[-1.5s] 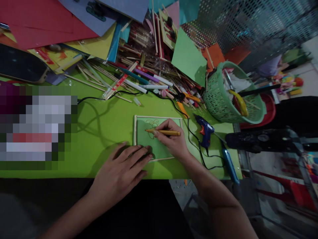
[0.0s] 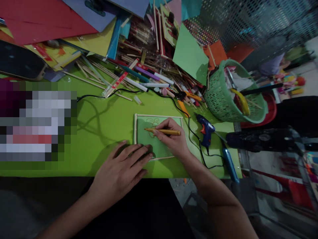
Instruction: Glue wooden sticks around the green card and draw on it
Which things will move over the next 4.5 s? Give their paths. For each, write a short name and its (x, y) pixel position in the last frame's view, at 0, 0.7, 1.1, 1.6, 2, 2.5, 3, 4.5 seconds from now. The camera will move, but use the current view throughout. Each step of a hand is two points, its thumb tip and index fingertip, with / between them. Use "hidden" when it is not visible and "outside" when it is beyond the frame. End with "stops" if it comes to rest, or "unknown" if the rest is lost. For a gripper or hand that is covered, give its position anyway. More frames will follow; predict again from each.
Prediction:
yellow-orange marker pen: (163, 131) (168, 133) (167, 133) (165, 133) (165, 134) (169, 134) (168, 135) (180, 128)
right hand: (152, 132)/(157, 130) (157, 132)/(162, 132) (156, 132)/(162, 133) (155, 132)/(160, 133) (155, 133)/(160, 133) (159, 133)/(164, 135) (158, 134)/(162, 135) (172, 126)/(176, 127)

